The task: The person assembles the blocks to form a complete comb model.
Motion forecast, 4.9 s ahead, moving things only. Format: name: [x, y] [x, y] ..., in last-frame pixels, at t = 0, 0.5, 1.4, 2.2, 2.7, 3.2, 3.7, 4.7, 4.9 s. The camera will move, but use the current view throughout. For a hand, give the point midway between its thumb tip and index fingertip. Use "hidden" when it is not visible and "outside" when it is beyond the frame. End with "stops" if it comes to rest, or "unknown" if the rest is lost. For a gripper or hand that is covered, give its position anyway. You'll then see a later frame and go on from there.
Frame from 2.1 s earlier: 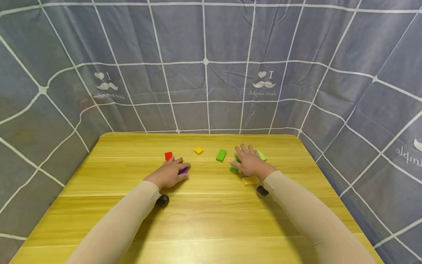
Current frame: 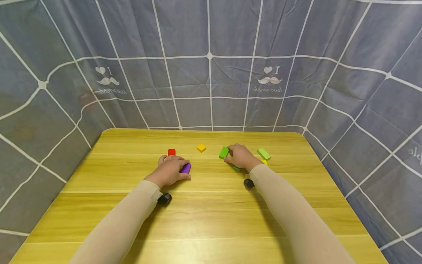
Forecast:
green rectangular block: [224, 153] [224, 152] [224, 152] [218, 146] stops

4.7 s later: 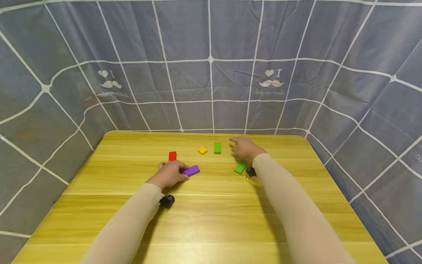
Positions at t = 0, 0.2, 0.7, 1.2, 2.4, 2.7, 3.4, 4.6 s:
purple rectangular block: [192, 171] [191, 171] [192, 171] [192, 171] [195, 171] [198, 172] [206, 171] [216, 161]
left hand: [187, 174] [187, 174] [187, 174] [187, 174] [192, 172] [195, 171] [203, 172] [214, 162]
right hand: [228, 144] [237, 144] [258, 150] [262, 156] stops

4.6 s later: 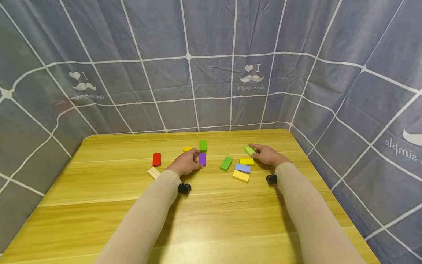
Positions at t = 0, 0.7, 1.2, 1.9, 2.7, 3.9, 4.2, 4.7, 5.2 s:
left hand: [199, 160] [200, 159] [200, 158] [201, 158] [200, 157] [156, 171] [153, 173] stops

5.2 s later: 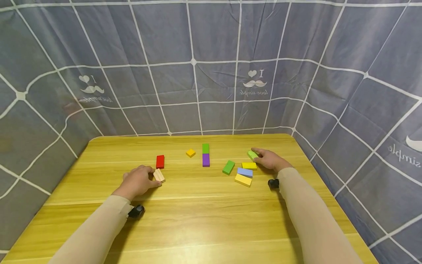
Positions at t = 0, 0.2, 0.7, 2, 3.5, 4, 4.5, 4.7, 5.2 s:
natural wood block: [159, 175] [159, 176] [159, 176] [187, 175] [207, 174] stops
left hand: [156, 178] [156, 179] [156, 179] [184, 176] [204, 175] stops

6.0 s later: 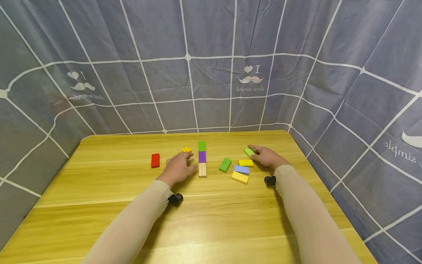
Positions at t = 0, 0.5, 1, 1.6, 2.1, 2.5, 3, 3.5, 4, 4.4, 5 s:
small orange-yellow square block: [187, 150] [187, 150] [187, 150] [186, 150] [187, 150] [186, 151] [184, 151] [185, 156] [189, 169] [195, 178] [200, 184]
left hand: [193, 160] [180, 153] [182, 152] [183, 152] [183, 151] [183, 152] [180, 152] [181, 157] [186, 170] [191, 178] [196, 184]

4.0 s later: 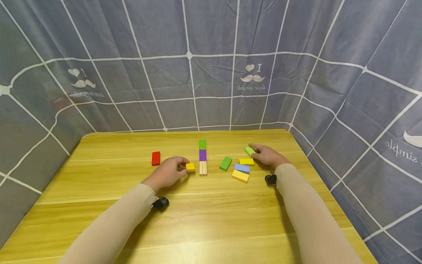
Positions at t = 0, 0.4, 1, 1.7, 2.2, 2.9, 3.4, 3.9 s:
small orange-yellow square block: [190, 167] [196, 176] [200, 182] [202, 181] stops
left hand: [186, 168] [192, 177] [197, 182] stops

